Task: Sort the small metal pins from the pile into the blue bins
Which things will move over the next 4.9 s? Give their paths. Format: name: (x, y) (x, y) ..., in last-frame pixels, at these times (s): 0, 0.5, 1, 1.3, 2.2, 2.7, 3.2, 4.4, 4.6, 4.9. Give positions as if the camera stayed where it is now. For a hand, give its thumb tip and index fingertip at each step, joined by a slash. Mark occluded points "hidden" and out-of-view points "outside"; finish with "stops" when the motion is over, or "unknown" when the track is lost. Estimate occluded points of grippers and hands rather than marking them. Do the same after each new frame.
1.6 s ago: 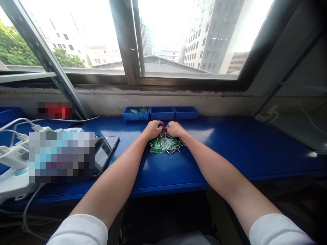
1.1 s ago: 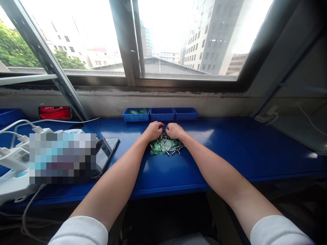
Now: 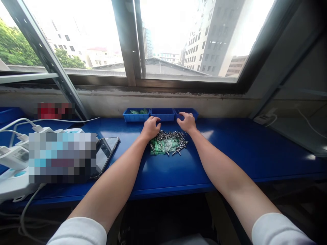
left hand: (160, 123)/(161, 121) (161, 125)/(161, 124) (162, 127)/(164, 127) (162, 127)/(165, 127) (162, 126)/(166, 127) (145, 125)/(136, 121) (139, 139)/(127, 136) (158, 123)/(158, 123) (157, 126)/(158, 127) (156, 127)/(160, 126)
right hand: (178, 119)/(179, 114) (180, 123)/(185, 113) (165, 131)/(166, 129) (165, 132)/(164, 134) (164, 131)/(165, 133) (163, 131)/(164, 134) (162, 130)/(164, 134) (170, 121)/(169, 124) (168, 128)/(162, 127) (165, 131)/(161, 131)

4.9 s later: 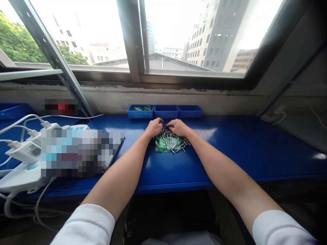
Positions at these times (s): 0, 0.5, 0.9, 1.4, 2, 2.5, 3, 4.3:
small metal pin: hidden hidden (169, 120) (174, 115) hidden hidden hidden hidden
left hand: (161, 124)/(164, 122) (165, 125)/(167, 124) (166, 121)/(167, 121) (159, 116)/(161, 115) (154, 117)/(156, 116) (159, 127)/(162, 128) (160, 125)/(163, 128) (156, 117)/(158, 116)
right hand: (169, 127)/(165, 128) (171, 127)/(169, 129) (170, 119)/(170, 118) (177, 116)/(175, 117) (185, 118)/(188, 107) (172, 126)/(170, 125) (169, 126)/(170, 128) (186, 116)/(187, 109)

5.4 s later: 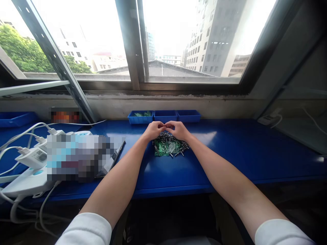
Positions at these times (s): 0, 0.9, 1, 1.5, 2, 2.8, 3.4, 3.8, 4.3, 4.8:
small metal pin: hidden (167, 124) (168, 124) (185, 112) hidden hidden hidden hidden hidden hidden
small metal pin: hidden hidden hidden hidden hidden hidden hidden (167, 124) (178, 117) hidden
left hand: (166, 128)/(164, 128) (166, 127)/(166, 125) (166, 126)/(165, 124) (156, 125)/(157, 124) (156, 130)/(158, 130) (163, 133)/(160, 134) (169, 132)/(168, 130) (166, 127)/(167, 127) (158, 121)/(158, 118) (162, 129)/(160, 129)
right hand: (167, 129)/(164, 126) (169, 125)/(169, 124) (170, 124)/(170, 124) (182, 124)/(184, 114) (177, 126)/(176, 123) (169, 131)/(168, 128) (168, 128)/(168, 129) (169, 125)/(169, 124) (181, 121)/(179, 118) (184, 123)/(185, 114)

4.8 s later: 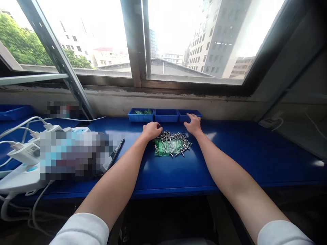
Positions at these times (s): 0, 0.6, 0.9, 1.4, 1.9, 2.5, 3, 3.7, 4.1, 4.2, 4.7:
left hand: (162, 128)/(160, 128) (164, 132)/(162, 134) (165, 126)/(163, 128) (169, 125)/(168, 126) (168, 123)/(168, 123) (158, 123)/(158, 121) (162, 128)/(163, 128) (162, 130)/(165, 131) (168, 127)/(169, 126) (167, 126)/(169, 126) (166, 124)/(167, 125)
right hand: (185, 123)/(187, 114) (172, 131)/(168, 131) (171, 129)/(168, 129) (170, 125)/(170, 129) (171, 123)/(170, 122) (172, 125)/(175, 114) (174, 127)/(172, 127) (168, 134)/(169, 135) (169, 127)/(169, 130) (169, 127)/(169, 129) (169, 125)/(167, 124)

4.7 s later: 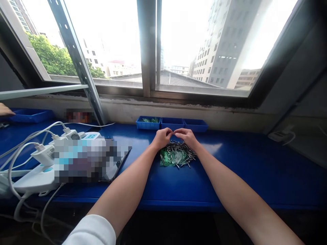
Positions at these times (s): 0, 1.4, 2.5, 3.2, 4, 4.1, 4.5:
pile of metal pins and green plastic bags: (177, 154) (177, 154) (177, 154) (177, 154) (179, 154) (179, 154) (174, 146)
left hand: (172, 133)/(173, 134) (171, 138)/(170, 139) (175, 136)/(174, 139) (169, 130)/(165, 134) (174, 170)/(167, 141) (175, 168)/(168, 141) (177, 157)/(171, 138)
right hand: (176, 134)/(174, 133) (176, 140)/(175, 141) (176, 135)/(175, 135) (182, 132)/(180, 132) (184, 150)/(190, 137) (179, 150)/(187, 136) (169, 140)/(178, 131)

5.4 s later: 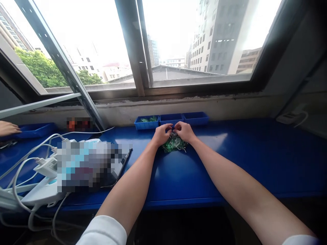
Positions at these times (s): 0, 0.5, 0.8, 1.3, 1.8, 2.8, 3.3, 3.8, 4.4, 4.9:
left hand: (172, 130)/(174, 125) (174, 129)/(176, 128) (172, 127)/(173, 128) (165, 126)/(165, 124) (165, 131)/(167, 130) (171, 129)/(173, 129) (169, 129)/(168, 126) (164, 130)/(165, 128) (163, 130)/(165, 128) (167, 132)/(169, 131)
right hand: (174, 130)/(174, 128) (173, 127)/(174, 126) (175, 125)/(174, 127) (177, 125)/(176, 121) (179, 129)/(177, 128) (178, 125)/(177, 128) (180, 124)/(178, 124) (188, 124)/(186, 118) (182, 127)/(181, 122) (172, 133)/(172, 134)

